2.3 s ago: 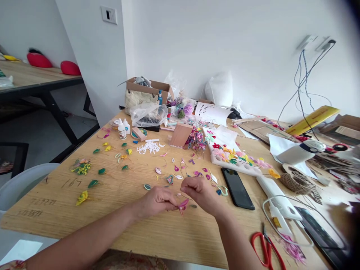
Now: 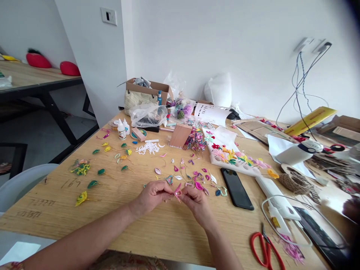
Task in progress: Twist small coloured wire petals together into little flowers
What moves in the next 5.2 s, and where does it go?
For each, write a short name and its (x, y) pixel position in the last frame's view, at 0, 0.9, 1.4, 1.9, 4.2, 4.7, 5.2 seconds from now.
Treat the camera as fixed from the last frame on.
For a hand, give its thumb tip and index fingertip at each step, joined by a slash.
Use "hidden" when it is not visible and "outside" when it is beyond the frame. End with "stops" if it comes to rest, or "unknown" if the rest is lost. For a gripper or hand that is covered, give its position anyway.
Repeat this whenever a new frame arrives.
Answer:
pink wire-petal flower: (178, 193) (169, 177) (164, 170) (162, 163) hidden hidden hidden
left hand: (175, 196)/(177, 199) (167, 183)/(168, 181) (163, 177)/(161, 172) (161, 172)/(158, 165) unknown
right hand: (179, 193)/(181, 201) (210, 211)/(205, 213) (223, 212)/(217, 212) (226, 211)/(218, 208) (241, 219)/(234, 213) (233, 210)/(228, 212) (198, 204)/(194, 206)

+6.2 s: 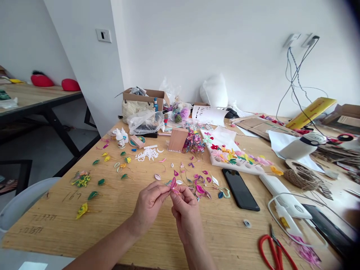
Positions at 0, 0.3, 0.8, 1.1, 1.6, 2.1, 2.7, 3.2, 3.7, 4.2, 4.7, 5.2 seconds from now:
pink wire-petal flower: (173, 185) (174, 186) (181, 181) (182, 179) (180, 178) (175, 177) (179, 180) (179, 182) (175, 182) (178, 183) (179, 184) (176, 181)
left hand: (169, 193)/(175, 191) (167, 191)/(171, 192) (177, 190)/(180, 194) (183, 188)/(180, 194) (178, 187)/(176, 192) (175, 185)/(171, 187) (179, 185)/(176, 188) (176, 189)/(173, 194) (176, 188)/(171, 190) (179, 187)/(172, 190) (174, 194)/(174, 196) (176, 190)/(170, 191)
right hand: (173, 192)/(175, 193) (172, 191)/(173, 189) (178, 187)/(179, 187) (180, 185)/(181, 184) (178, 184)/(180, 187) (177, 181)/(178, 187) (175, 183)/(177, 185) (174, 184)/(176, 187) (177, 183)/(178, 189) (174, 185)/(176, 187) (174, 187)/(176, 189) (177, 185)/(178, 189)

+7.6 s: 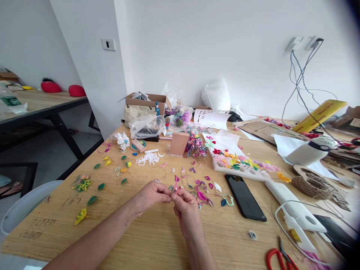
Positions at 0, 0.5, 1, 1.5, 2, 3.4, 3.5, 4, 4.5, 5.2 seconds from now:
pink wire-petal flower: (176, 190) (176, 184) (181, 188) (174, 187) (179, 190) (177, 189) (179, 185) (182, 182) (183, 182) (180, 184)
left hand: (175, 200)/(175, 202) (176, 195)/(169, 197) (180, 198)/(177, 199) (176, 199)/(172, 201) (180, 197)/(174, 199) (176, 191)/(179, 192) (176, 190)/(181, 192) (176, 188)/(180, 191) (179, 195)/(177, 202) (178, 196)/(179, 192)

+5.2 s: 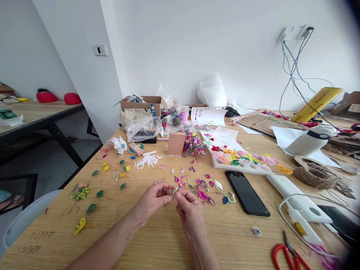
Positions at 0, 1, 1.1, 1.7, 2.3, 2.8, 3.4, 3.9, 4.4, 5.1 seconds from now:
pink wire-petal flower: (178, 185) (173, 184) (173, 183) (172, 184) (171, 183) (177, 182) (175, 183) (176, 182) (171, 181) (175, 180)
left hand: (177, 198)/(177, 193) (175, 190)/(171, 191) (175, 189)/(170, 191) (174, 191)/(170, 193) (175, 190)/(173, 194) stops
right hand: (177, 193)/(178, 198) (170, 193)/(169, 197) (170, 193)/(168, 197) (171, 194)/(170, 200) stops

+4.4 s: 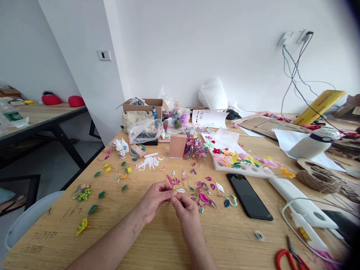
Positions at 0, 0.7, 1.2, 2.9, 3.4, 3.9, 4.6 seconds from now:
red-handled scissors: (290, 256) (290, 256) (290, 256) hidden (178, 247) (173, 235) (174, 231)
left hand: (177, 193)/(173, 195) (177, 192)/(175, 196) (175, 192)/(171, 195) (170, 195)/(166, 193) (171, 198)/(169, 196) (171, 197)/(169, 196) (173, 197)/(169, 199)

